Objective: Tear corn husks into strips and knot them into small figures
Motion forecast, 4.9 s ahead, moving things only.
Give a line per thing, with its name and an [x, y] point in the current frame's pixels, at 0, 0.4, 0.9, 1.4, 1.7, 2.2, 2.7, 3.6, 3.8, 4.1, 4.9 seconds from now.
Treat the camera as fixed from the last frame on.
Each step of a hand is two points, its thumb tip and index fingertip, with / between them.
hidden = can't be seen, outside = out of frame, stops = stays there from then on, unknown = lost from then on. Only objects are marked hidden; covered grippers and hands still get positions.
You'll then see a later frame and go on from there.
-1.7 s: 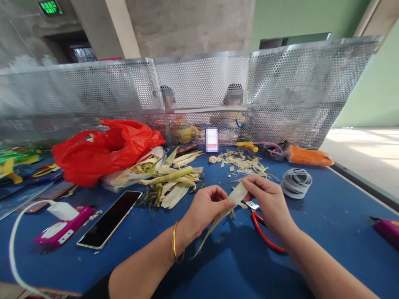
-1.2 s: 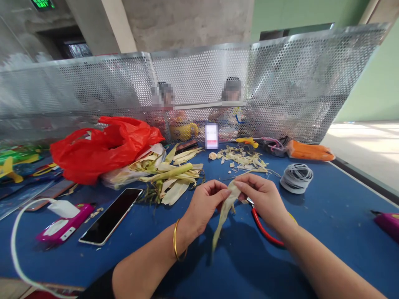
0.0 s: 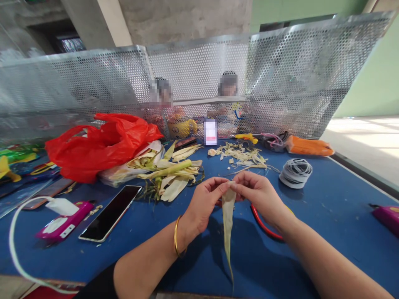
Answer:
pale corn husk leaf: [228, 219] [231, 220] [231, 220] [228, 221] [228, 221] [228, 221] [227, 218] [202, 182] [207, 176] [226, 193] [233, 217]
thin corn husk strip: hidden hidden hidden hidden hidden hidden hidden hidden [332, 257] [267, 235] [265, 234]
left hand: [233, 184]/[231, 186] [231, 185]/[227, 189] [233, 185]/[231, 190] [233, 186]/[232, 191] [233, 186]/[232, 190] [231, 186]/[231, 190] [230, 182]/[228, 186] [189, 158]/[188, 164] [198, 158]/[197, 163] [227, 183]/[227, 188] [232, 186]/[233, 189]

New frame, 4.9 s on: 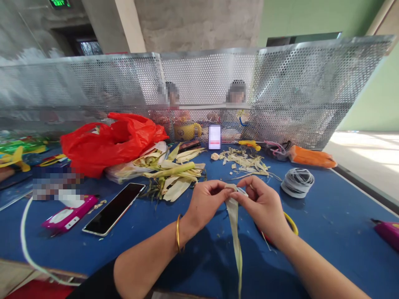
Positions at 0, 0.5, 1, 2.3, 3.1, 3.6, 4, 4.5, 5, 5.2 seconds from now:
pale corn husk leaf: [234, 220] [234, 220] [233, 217] [220, 212] [204, 174] [195, 180] [213, 171] [219, 157] [223, 157] [226, 159]
scissors with red and yellow handles: [274, 226] [274, 226] [274, 226] [274, 226] [274, 226] [274, 226] [259, 213] [285, 198] [262, 181] [258, 174]
thin corn husk strip: [265, 239] [262, 239] [262, 238] [266, 243] [301, 229] hidden hidden hidden hidden hidden
left hand: [234, 190]/[235, 192] [235, 193]/[234, 196] [235, 193]/[233, 199] [230, 182]/[231, 193] [194, 160]/[194, 168] [190, 158]/[188, 167] [198, 160]/[194, 164] [211, 154]/[209, 156] [215, 157]/[216, 157] [219, 159]/[220, 159]
right hand: [232, 192]/[239, 192] [238, 188]/[238, 194] [236, 188]/[236, 193] [236, 196]/[238, 203] [358, 168]/[361, 184] [249, 144]/[250, 144] [273, 220]/[264, 207] [274, 205]/[268, 193] [251, 182]/[251, 184] [247, 172]/[248, 179]

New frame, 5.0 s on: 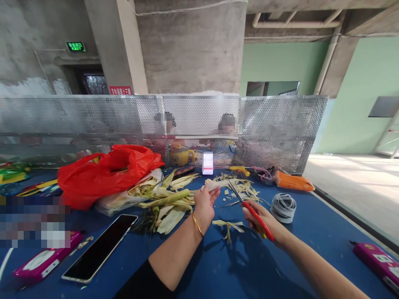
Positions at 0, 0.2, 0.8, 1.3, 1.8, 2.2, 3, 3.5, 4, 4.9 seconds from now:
pale corn husk leaf: [216, 184] [219, 186] [213, 186] [216, 212] [215, 207] [213, 204] [219, 206] [214, 218] [212, 213] [206, 211]
scissors with red and yellow handles: [248, 208] [245, 201] [253, 218] [253, 227] [253, 227] [253, 227] [253, 227] [253, 227] [253, 227] [252, 210]
left hand: [209, 184]/[209, 184] [212, 186]/[214, 186] [211, 183]/[210, 186] [214, 203]/[214, 205] [223, 208]/[224, 215] [223, 212]/[221, 217] [225, 213]/[222, 216] [214, 202]/[217, 206] [213, 201]/[215, 205] [209, 201]/[211, 203]
right hand: [241, 208]/[242, 210] [237, 199]/[239, 205] [252, 218]/[254, 215] [215, 219]/[222, 229] [225, 217]/[224, 211] [228, 224]/[220, 221] [225, 217]/[228, 221] [217, 226]/[221, 218] [230, 215]/[230, 210] [252, 220]/[245, 205]

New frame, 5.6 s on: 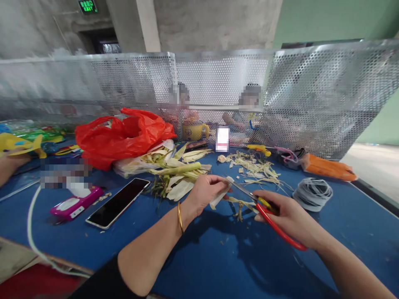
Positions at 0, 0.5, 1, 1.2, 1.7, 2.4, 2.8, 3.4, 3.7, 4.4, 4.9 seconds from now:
pale corn husk leaf: [221, 194] [221, 195] [217, 187] [222, 190] [236, 177] [227, 170] [228, 170] [228, 170] [224, 169] [227, 170] [231, 171]
scissors with red and yellow handles: [262, 207] [265, 201] [269, 199] [282, 207] stops
left hand: [230, 183]/[232, 186] [232, 183]/[232, 186] [225, 173]/[225, 173] [229, 175]/[229, 175] [239, 185]/[236, 191] [231, 181]/[230, 183] [234, 183]/[232, 184] [233, 183]/[231, 187] [232, 181]/[229, 186] [233, 182]/[232, 189] [233, 182]/[234, 189]
right hand: [254, 216]/[249, 196] [258, 207]/[254, 192] [268, 196]/[266, 197] [236, 188]/[235, 187] [237, 177]/[242, 176] [233, 188]/[231, 190] [233, 185]/[236, 186] [235, 184]/[239, 188] [235, 186]/[230, 189] [235, 185]/[234, 191] [233, 185]/[235, 185]

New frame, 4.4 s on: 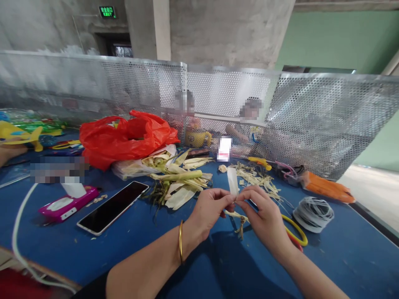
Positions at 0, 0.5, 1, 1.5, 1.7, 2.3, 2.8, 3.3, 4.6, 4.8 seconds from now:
pale corn husk leaf: [233, 182] [236, 183] [242, 184] [234, 181] [234, 183] [233, 184] [236, 183] [237, 184] [235, 186] [238, 187]
right hand: [240, 199]/[238, 204] [238, 198]/[239, 198] [239, 198]/[243, 201] [242, 203]/[233, 201] [245, 203]/[233, 199] [247, 203]/[236, 201] [242, 199]/[238, 202] stops

